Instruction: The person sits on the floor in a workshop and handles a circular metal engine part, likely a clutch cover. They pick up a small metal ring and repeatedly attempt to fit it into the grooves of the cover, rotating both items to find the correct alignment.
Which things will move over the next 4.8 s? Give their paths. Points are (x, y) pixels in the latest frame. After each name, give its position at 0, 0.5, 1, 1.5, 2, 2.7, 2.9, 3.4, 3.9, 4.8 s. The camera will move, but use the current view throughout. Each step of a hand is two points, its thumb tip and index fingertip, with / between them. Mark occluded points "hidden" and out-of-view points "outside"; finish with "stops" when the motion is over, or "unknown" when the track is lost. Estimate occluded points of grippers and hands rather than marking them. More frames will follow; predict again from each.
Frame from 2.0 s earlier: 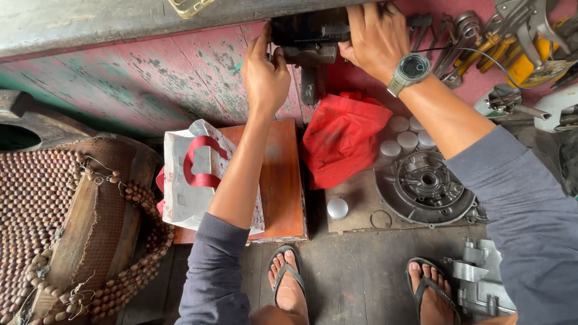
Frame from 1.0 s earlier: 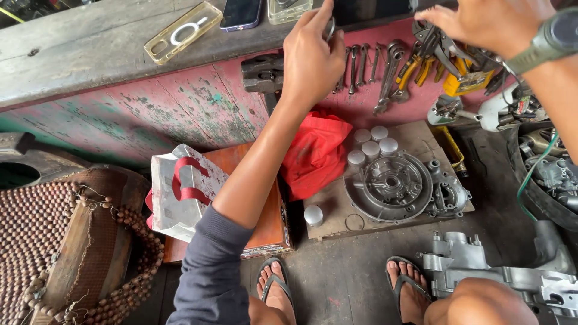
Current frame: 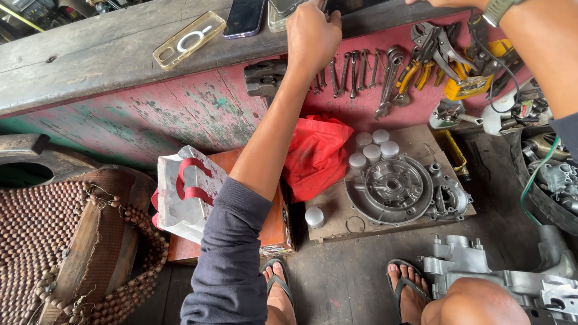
thin metal ring: hidden hidden hidden hidden hidden (363, 208) (365, 217) (355, 227) (364, 230) (375, 235)
left hand: (334, 14)/(328, 20) (325, 4)/(318, 13) (328, 7)/(321, 14) (331, 6)/(325, 20) (334, 38)/(341, 43) (343, 203)/(358, 185) (349, 222)/(360, 198) (365, 248)/(366, 207) (373, 257)/(367, 207) (384, 267)/(370, 213)
right hand: (415, 9)/outside (430, 55)/(431, 31) (449, 52)/(453, 25) unknown

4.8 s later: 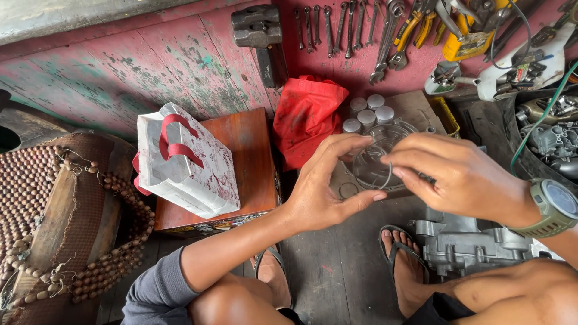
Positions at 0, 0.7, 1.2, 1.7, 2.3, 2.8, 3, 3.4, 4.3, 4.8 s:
thin metal ring: (372, 167) (373, 167) (367, 170) (360, 175) (360, 175) (360, 172) (359, 172) (360, 172) (358, 177) (357, 177)
left hand: (382, 197)/(368, 140) (383, 197)/(367, 140) (370, 198)/(368, 140) (360, 198)/(365, 147) (357, 196)/(363, 146) (352, 192)/(361, 142) (350, 190)/(361, 140) (350, 188)/(366, 143) (348, 186)/(370, 144) (345, 182)/(371, 144)
right hand: (395, 171)/(385, 162) (398, 176)/(390, 170) (400, 174)/(389, 164) (403, 169)/(392, 161) (408, 175)/(395, 165) (409, 171)/(398, 160) (409, 174)/(396, 164) (414, 171)/(401, 161) (413, 173)/(400, 164) (414, 175)/(399, 167)

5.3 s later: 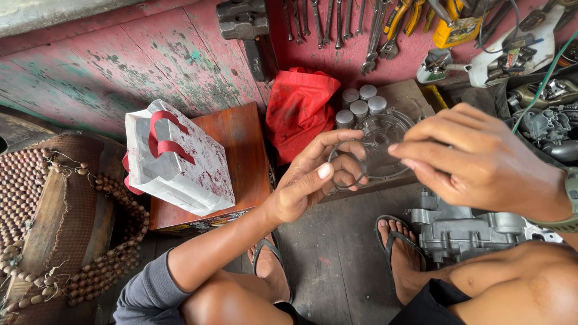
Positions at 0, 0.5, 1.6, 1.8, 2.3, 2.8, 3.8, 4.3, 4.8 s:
left hand: (330, 170)/(359, 136) (333, 171)/(361, 139) (334, 173)/(364, 142) (334, 173)/(364, 142) (335, 173)/(365, 143) (336, 173)/(364, 143) (340, 171)/(369, 146) stops

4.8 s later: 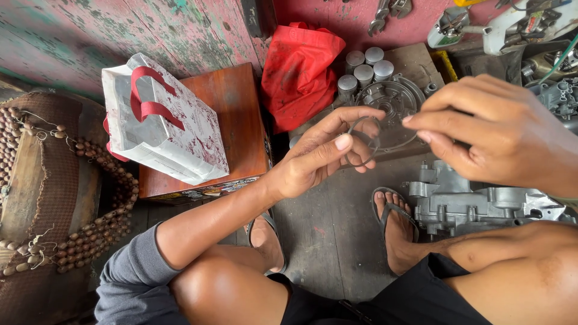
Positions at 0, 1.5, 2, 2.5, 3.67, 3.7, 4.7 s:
thin metal ring: (362, 143) (367, 144) (367, 144) (367, 144) (370, 145) (370, 146) (375, 142)
left hand: (349, 141)/(380, 115) (353, 148)/(377, 119) (353, 147)/(377, 119) (356, 149)/(376, 118) (367, 153)/(379, 120) stops
right hand: (423, 129)/(411, 122) (418, 136)/(404, 128) (412, 146)/(396, 137) (411, 153)/(397, 142) (408, 154)/(396, 141) (407, 156)/(394, 143) (408, 151)/(397, 139)

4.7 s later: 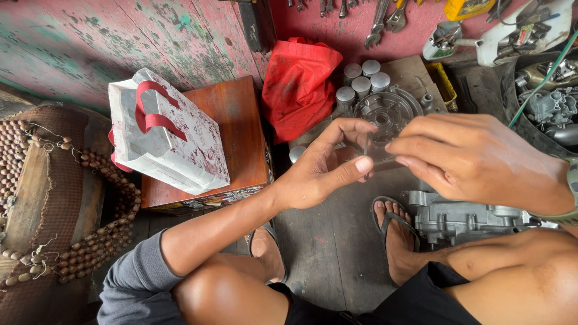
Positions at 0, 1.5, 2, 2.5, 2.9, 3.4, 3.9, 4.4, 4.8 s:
thin metal ring: (370, 152) (370, 149) (385, 145) (373, 142) (374, 142) (375, 142) (371, 139) stops
left hand: (365, 164)/(374, 131) (380, 166)/(380, 129) (394, 179)/(384, 118) (381, 173)/(375, 111) (383, 173)/(371, 107) (384, 170)/(364, 116) (384, 168)/(361, 113) (383, 170)/(363, 114) (385, 171)/(364, 117)
right hand: (403, 160)/(392, 148) (414, 154)/(400, 144) (422, 140)/(410, 133) (394, 138)/(384, 125) (398, 131)/(390, 122) stops

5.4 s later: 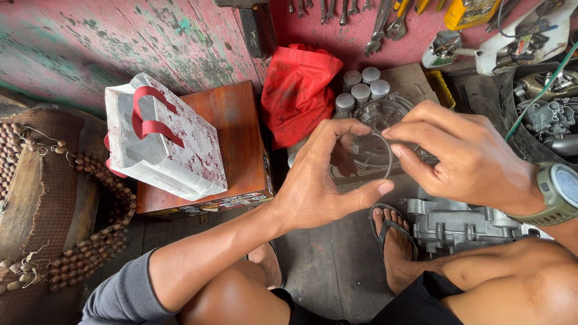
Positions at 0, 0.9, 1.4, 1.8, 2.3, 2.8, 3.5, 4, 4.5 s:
left hand: (386, 186)/(365, 132) (387, 189)/(364, 135) (388, 190)/(367, 137) (386, 192)/(366, 138) (383, 190)/(361, 132) (384, 190)/(359, 133) (384, 188)/(356, 139) stops

